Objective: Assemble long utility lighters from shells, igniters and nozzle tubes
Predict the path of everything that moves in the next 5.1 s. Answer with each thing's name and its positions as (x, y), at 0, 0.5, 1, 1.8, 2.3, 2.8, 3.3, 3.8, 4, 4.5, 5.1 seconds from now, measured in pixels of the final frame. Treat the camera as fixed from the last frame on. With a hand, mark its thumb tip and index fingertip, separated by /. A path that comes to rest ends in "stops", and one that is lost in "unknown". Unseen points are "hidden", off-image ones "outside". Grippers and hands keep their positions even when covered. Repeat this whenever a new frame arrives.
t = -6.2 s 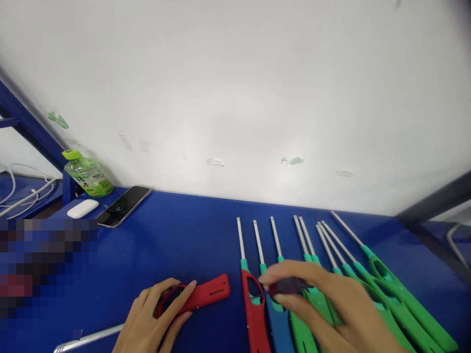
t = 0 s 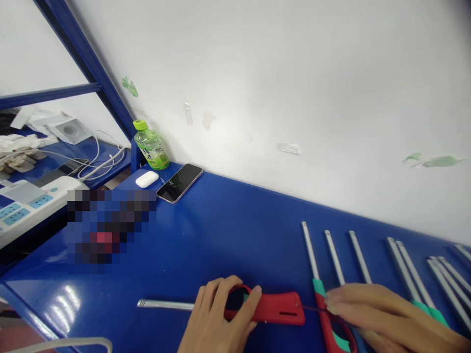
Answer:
red utility lighter: (235, 302) (236, 302) (233, 301) (234, 300) (233, 299) (234, 300) (235, 299) (236, 300) (235, 300) (250, 341) outside
small precision screwdriver: hidden hidden (331, 306) (338, 302) (368, 302) (391, 301) (386, 300) (369, 268) (342, 252) (374, 281) (447, 347)
teal plastic trigger: hidden hidden hidden hidden hidden hidden hidden (246, 295) (252, 304) (271, 337) outside
tiny metal screw: hidden hidden hidden hidden hidden hidden (298, 305) (285, 272) (273, 260) stops
left hand: (242, 311)/(259, 288) (241, 308)/(258, 287) (241, 312)/(259, 287) (242, 310)/(260, 286) (241, 310)/(259, 285) (242, 310)/(260, 286) (241, 309)/(261, 287) (239, 307)/(261, 288) (240, 307)/(260, 289) outside/(272, 328) outside

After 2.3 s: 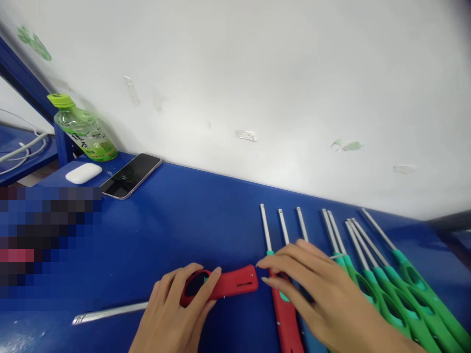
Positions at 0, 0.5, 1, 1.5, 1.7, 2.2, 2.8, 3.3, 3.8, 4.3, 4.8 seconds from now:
red utility lighter: (193, 288) (194, 288) (195, 288) (196, 288) (195, 288) (203, 322) outside (209, 311) (205, 310) stops
small precision screwdriver: (300, 261) (317, 257) (315, 257) (303, 235) (287, 226) (307, 245) (344, 280) (320, 273) (278, 271) (279, 279) (280, 290)
teal plastic trigger: hidden hidden hidden (207, 280) (212, 288) (226, 311) outside (219, 307) (218, 312) stops
tiny metal screw: hidden hidden (252, 278) (241, 252) (233, 243) stops
left hand: (202, 296)/(219, 269) (203, 296)/(219, 270) (202, 295)/(220, 271) (200, 294)/(221, 271) (201, 294)/(220, 272) (207, 332)/(223, 304) outside/(209, 335) (172, 319)/(178, 313) (178, 311)/(188, 301) (177, 304)/(185, 300) (174, 307)/(182, 306)
right hand: (275, 275)/(260, 270) (269, 279)/(252, 279) (265, 270)/(256, 281) (247, 245)/(243, 254) (237, 237)/(234, 244) (244, 349)/(266, 333) outside (251, 317)/(240, 291) (202, 346)/(213, 297) (205, 325)/(209, 305) (205, 321)/(208, 304)

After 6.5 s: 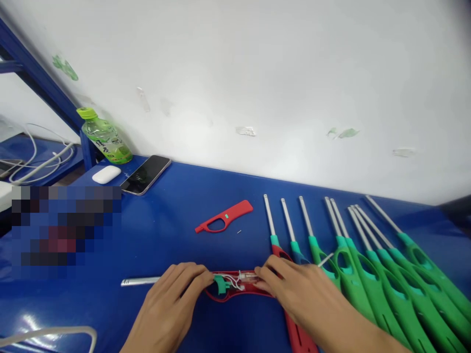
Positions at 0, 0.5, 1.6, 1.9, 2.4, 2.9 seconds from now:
red utility lighter: (219, 284) (220, 284) (219, 291) (219, 289) (218, 295) (216, 295)
small precision screwdriver: (324, 261) (330, 263) (375, 272) (351, 270) (321, 247) (314, 257)
teal plastic trigger: (221, 284) (200, 246) stops
clear fuel cartridge: (250, 277) (250, 277) (276, 272) (258, 281) (243, 262) (240, 248)
small white plastic lever: (241, 277) (241, 277) hidden hidden (214, 271) (208, 269)
left hand: (193, 280)/(213, 279) (210, 279)/(223, 263) (216, 284)/(235, 286) (224, 289)/(238, 271) (208, 271)/(214, 276) (189, 305)/(197, 281)
right hand: (268, 278)/(261, 280) (285, 281)/(257, 275) (318, 280)/(282, 269) (297, 281)/(266, 277) (261, 259)/(248, 258) (253, 293)/(245, 273)

